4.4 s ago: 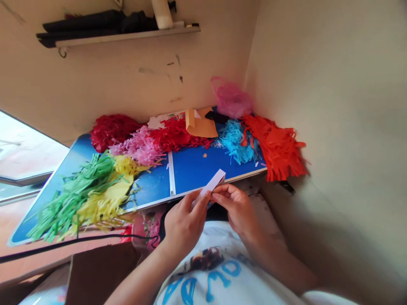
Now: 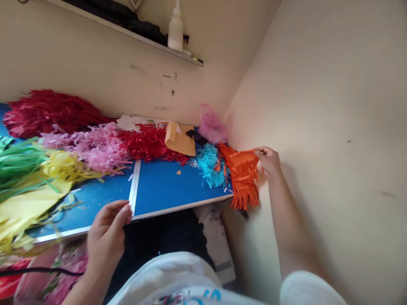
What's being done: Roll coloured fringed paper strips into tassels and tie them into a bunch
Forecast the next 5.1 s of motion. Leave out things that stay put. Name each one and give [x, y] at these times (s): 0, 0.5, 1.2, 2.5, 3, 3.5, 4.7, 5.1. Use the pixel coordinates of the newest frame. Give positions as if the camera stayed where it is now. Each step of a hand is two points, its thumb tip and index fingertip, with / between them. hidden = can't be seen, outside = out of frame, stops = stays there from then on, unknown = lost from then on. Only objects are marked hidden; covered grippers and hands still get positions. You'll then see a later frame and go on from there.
orange fringed paper sheet: [244, 167] [193, 198] [172, 214] [170, 213] [156, 205] [131, 189] [158, 195] [145, 204]
stack of orange fringed sheets: [244, 175] [199, 203] [179, 222] [178, 227] [250, 180] [249, 188] stops
left hand: [124, 211]/[122, 211] [178, 198]/[177, 199] [166, 205]/[157, 211] [166, 198]/[159, 203] [147, 196]/[147, 196] [123, 209]/[142, 199] [152, 202]/[160, 198] [101, 220]/[107, 204]
right hand: [254, 154]/[252, 153] [211, 188]/[210, 191] [184, 204]/[180, 209] [185, 210]/[180, 212] [259, 163]/[259, 162] [112, 238]/[104, 197] [168, 203]/[163, 204] [163, 211]/[159, 213]

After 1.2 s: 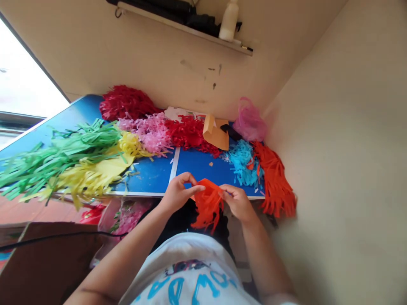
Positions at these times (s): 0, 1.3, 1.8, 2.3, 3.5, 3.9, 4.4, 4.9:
orange fringed paper sheet: [207, 197] [205, 195] [193, 185] [180, 167] [194, 178] [183, 183] [189, 178] [190, 178]
stack of orange fringed sheets: [209, 206] [206, 211] [287, 184] [284, 192] stops
left hand: [203, 187]/[195, 191] [203, 181]/[196, 185] [188, 176]/[186, 176] [174, 181]/[188, 177] [188, 182]/[195, 181] [152, 187]/[157, 176] [182, 184]/[181, 186] [179, 174]/[180, 175]
right hand: [219, 190]/[214, 194] [217, 196]/[213, 197] [307, 165]/[307, 165] [167, 201]/[160, 169] [202, 187]/[198, 186] [197, 193]/[193, 194] [201, 181]/[200, 183] [201, 170]/[201, 169]

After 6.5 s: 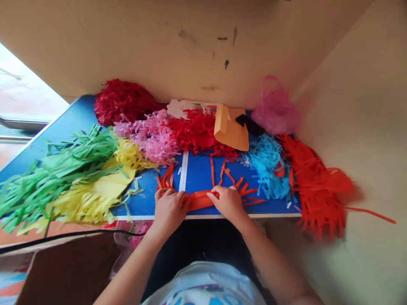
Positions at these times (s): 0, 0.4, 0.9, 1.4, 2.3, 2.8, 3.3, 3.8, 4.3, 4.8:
left hand: [188, 197]/[186, 199] [187, 196]/[188, 192] [192, 205]/[193, 201] [186, 204]/[184, 206] [186, 203]/[194, 202] [189, 202]/[194, 204] [188, 205]/[186, 207] [186, 203]/[194, 203] [196, 200]/[198, 202] [188, 209]/[189, 211]
right hand: [209, 193]/[211, 194] [213, 188]/[215, 187] [213, 195]/[212, 195] [209, 190]/[213, 193] [205, 197]/[206, 195] [210, 196]/[209, 200] [219, 198]/[221, 199] [220, 194]/[221, 194] [205, 197]/[205, 195] [216, 199]/[219, 201]

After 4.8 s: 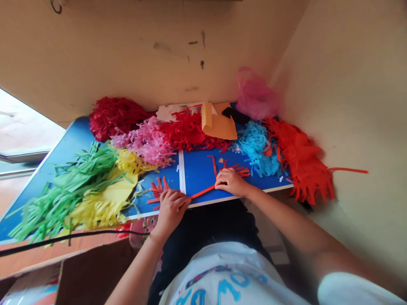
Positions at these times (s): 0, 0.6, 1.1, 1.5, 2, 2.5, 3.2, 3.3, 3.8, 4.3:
orange fringed paper sheet: [202, 192] [202, 192] [204, 191] [204, 222] [215, 233] [211, 233] [201, 232] [201, 236] [206, 230] [202, 232]
left hand: [189, 199]/[191, 200] [189, 196]/[187, 200] [198, 194]/[200, 197] [194, 213]/[200, 212] [202, 222]/[207, 220] [204, 222]/[207, 221] [200, 212]/[203, 210] [203, 214]/[206, 210] [207, 221]/[209, 221] [213, 235]/[211, 228]
right hand: [214, 186]/[216, 188] [214, 183]/[216, 185] [209, 187]/[211, 189] [209, 224]/[211, 221] [206, 222]/[211, 226] [210, 208]/[211, 208] [218, 188]/[215, 189] [211, 211]/[209, 209] [211, 218]/[210, 215] [209, 227]/[213, 226]

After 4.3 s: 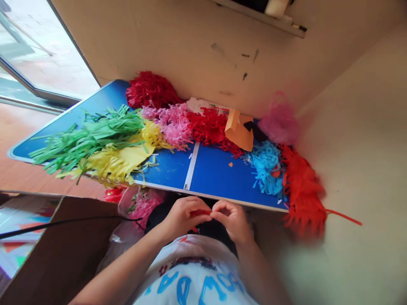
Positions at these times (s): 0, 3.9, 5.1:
orange fringed paper sheet: [200, 216] [212, 162] [212, 162]
left hand: [212, 219]/[211, 214] [125, 226]/[124, 224] unknown
right hand: [210, 212]/[213, 214] [193, 227]/[192, 226] unknown

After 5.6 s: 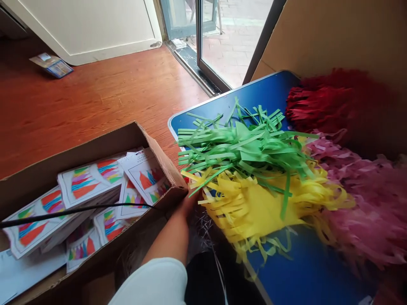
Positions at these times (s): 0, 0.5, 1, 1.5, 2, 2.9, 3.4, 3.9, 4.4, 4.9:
red fringed paper sheet: [194, 205] [196, 247] outside outside hidden [207, 274] [195, 250] [194, 214] outside outside
thin white ribbon: [220, 273] outside hidden hidden hidden outside outside outside hidden hidden
right hand: [223, 268]/[220, 269] outside unknown

